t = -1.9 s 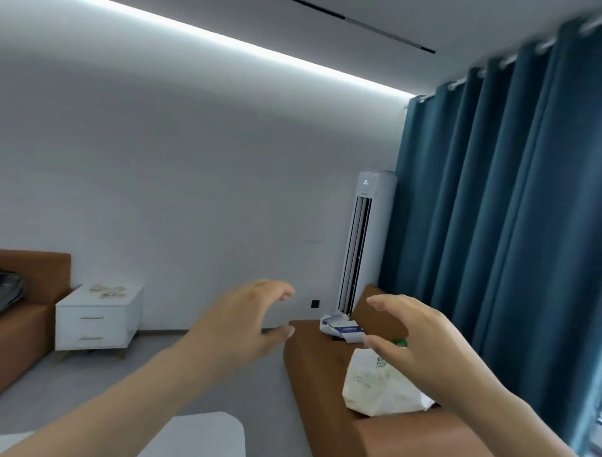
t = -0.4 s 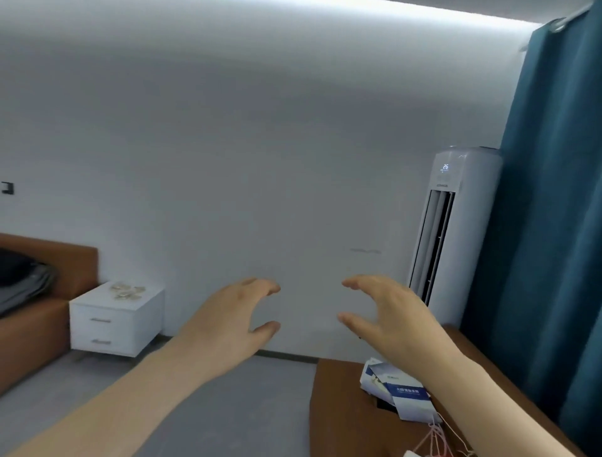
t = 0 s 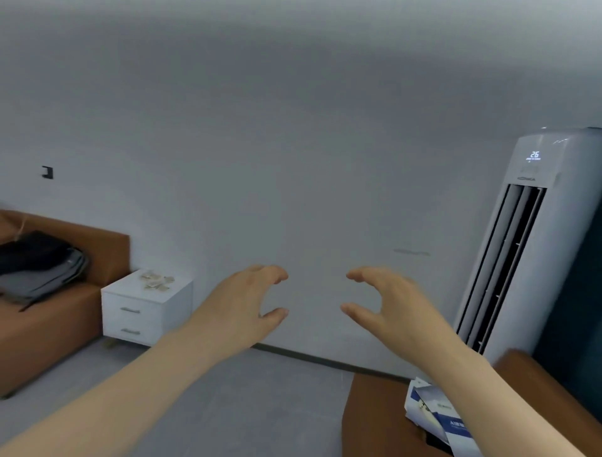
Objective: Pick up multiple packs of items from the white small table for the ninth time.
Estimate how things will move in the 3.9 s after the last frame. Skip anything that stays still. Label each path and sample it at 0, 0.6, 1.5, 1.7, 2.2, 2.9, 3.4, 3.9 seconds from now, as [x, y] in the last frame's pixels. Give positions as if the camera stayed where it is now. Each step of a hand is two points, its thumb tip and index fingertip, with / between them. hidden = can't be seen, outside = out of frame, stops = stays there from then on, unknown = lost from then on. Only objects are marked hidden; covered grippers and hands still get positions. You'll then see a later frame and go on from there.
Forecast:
left hand: [289, 302]/[292, 269] [293, 258]/[291, 242] [212, 229]/[210, 220] [201, 224]/[198, 216] [169, 221]/[166, 214] [143, 223]/[142, 220] [144, 234]/[141, 234] [146, 258]/[140, 260]
right hand: [342, 299]/[344, 265] [319, 248]/[318, 233] [235, 226]/[234, 219] [223, 223]/[222, 217] [192, 221]/[191, 217] [169, 226]/[170, 225] [169, 238]/[172, 238] [168, 261]/[172, 262]

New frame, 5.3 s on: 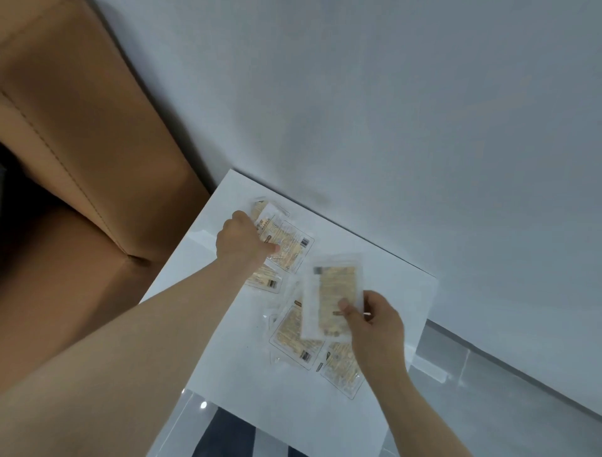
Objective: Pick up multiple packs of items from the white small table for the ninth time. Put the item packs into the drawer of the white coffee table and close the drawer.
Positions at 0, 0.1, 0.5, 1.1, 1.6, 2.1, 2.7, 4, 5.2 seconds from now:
bunch of clear snack packets: [277, 245] [276, 248] [267, 256] [254, 265] [255, 278] [337, 385] [356, 388] hidden hidden
bunch of clear snack packets: [331, 300] [310, 320] [299, 314] [291, 313] [344, 292] [434, 360] [477, 400] hidden hidden
left hand: [281, 244]/[248, 225] [278, 247]/[245, 228] [268, 258]/[240, 242] [257, 270]/[227, 255] [256, 280]/[231, 267] [334, 392]/[313, 373] [351, 385]/[347, 354] unknown
right hand: [345, 300]/[344, 303] [323, 319]/[322, 317] [288, 327]/[339, 291] [287, 332]/[324, 307] [333, 321]/[348, 299] [416, 385]/[433, 362] [473, 426]/[488, 403] unknown

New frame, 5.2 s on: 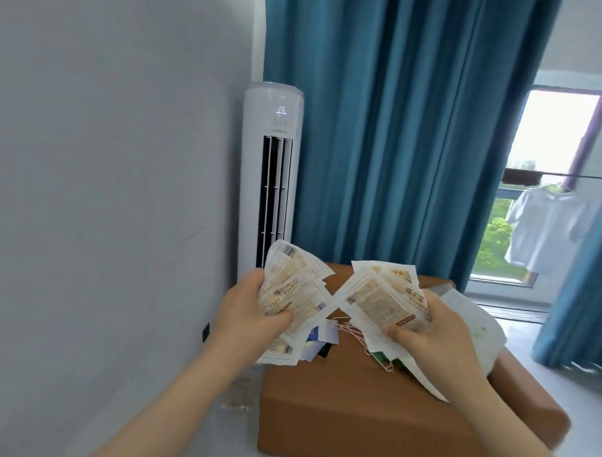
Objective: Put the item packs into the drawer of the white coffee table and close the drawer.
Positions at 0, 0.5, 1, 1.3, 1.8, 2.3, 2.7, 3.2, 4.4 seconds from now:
bunch of clear snack packets: [293, 299] [382, 330] [436, 352] [450, 325] [495, 324] [578, 340] outside outside outside
bunch of clear snack packets: [382, 302] [446, 351] [498, 387] [500, 364] [539, 360] outside outside outside outside
left hand: [289, 312]/[281, 290] [380, 339]/[376, 321] [431, 358]/[426, 347] [444, 330]/[446, 321] [488, 326]/[488, 320] [569, 341]/[566, 334] outside outside outside
right hand: [383, 330]/[391, 305] [447, 371]/[452, 347] [502, 405]/[505, 390] [498, 375]/[505, 368] [534, 364]/[544, 368] outside outside outside outside

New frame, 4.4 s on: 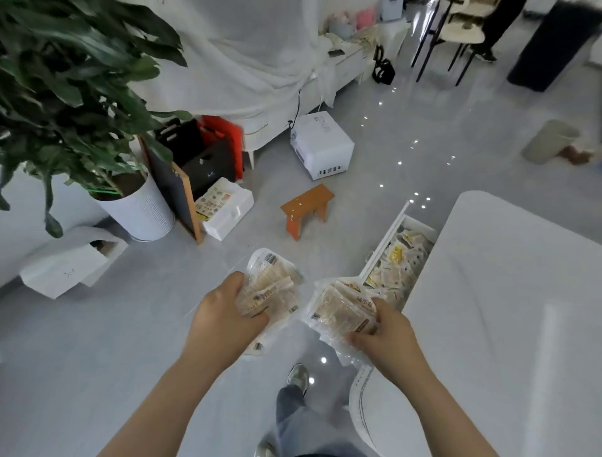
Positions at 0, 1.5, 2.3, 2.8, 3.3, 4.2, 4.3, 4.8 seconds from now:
bunch of clear snack packets: [270, 294] [374, 121] [463, 127] [458, 167] [429, 218] [407, 225] [406, 224] [411, 231]
bunch of clear snack packets: [340, 314] [402, 66] [493, 75] [474, 118] [434, 194] [392, 190] [391, 189] [400, 199]
left hand: [267, 306]/[244, 302] [365, 126]/[370, 118] [453, 128]/[460, 120] [451, 164]/[459, 158] [424, 215]/[431, 211] [403, 223]/[408, 220] [403, 222]/[408, 220] [409, 228]/[412, 226]
right hand: [355, 336]/[353, 316] [389, 166]/[399, 154] [442, 174]/[453, 172] [422, 195]/[436, 190] [402, 244]/[408, 246] [386, 243]/[391, 246] [387, 242]/[392, 245] [397, 250]/[400, 253]

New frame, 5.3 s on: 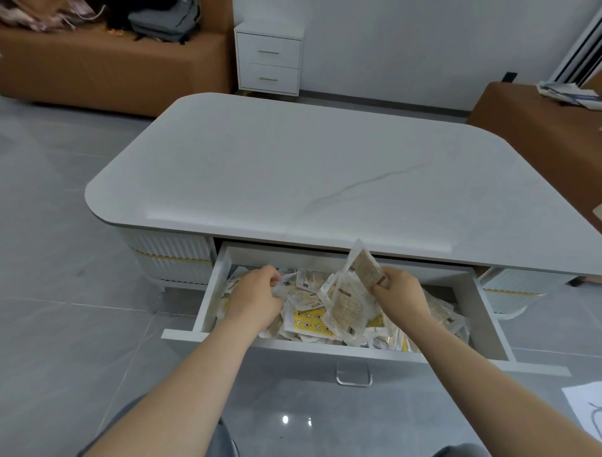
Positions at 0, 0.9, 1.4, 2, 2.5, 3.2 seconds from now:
bunch of clear snack packets: [352, 294] [381, 283] [381, 283] [381, 283] hidden hidden
white coffee table drawer: [350, 330] [350, 326] [350, 309] [349, 296] [347, 284] [344, 278]
left hand: [278, 294]/[280, 274] [321, 352]/[302, 253] [316, 328]/[312, 236] [320, 301]/[311, 241] [314, 260]/[306, 237] [302, 260]/[300, 244]
right hand: [376, 283]/[373, 288] [376, 354]/[390, 260] [377, 332]/[388, 245] [371, 304]/[383, 242] [372, 280]/[392, 263] [389, 269]/[394, 258]

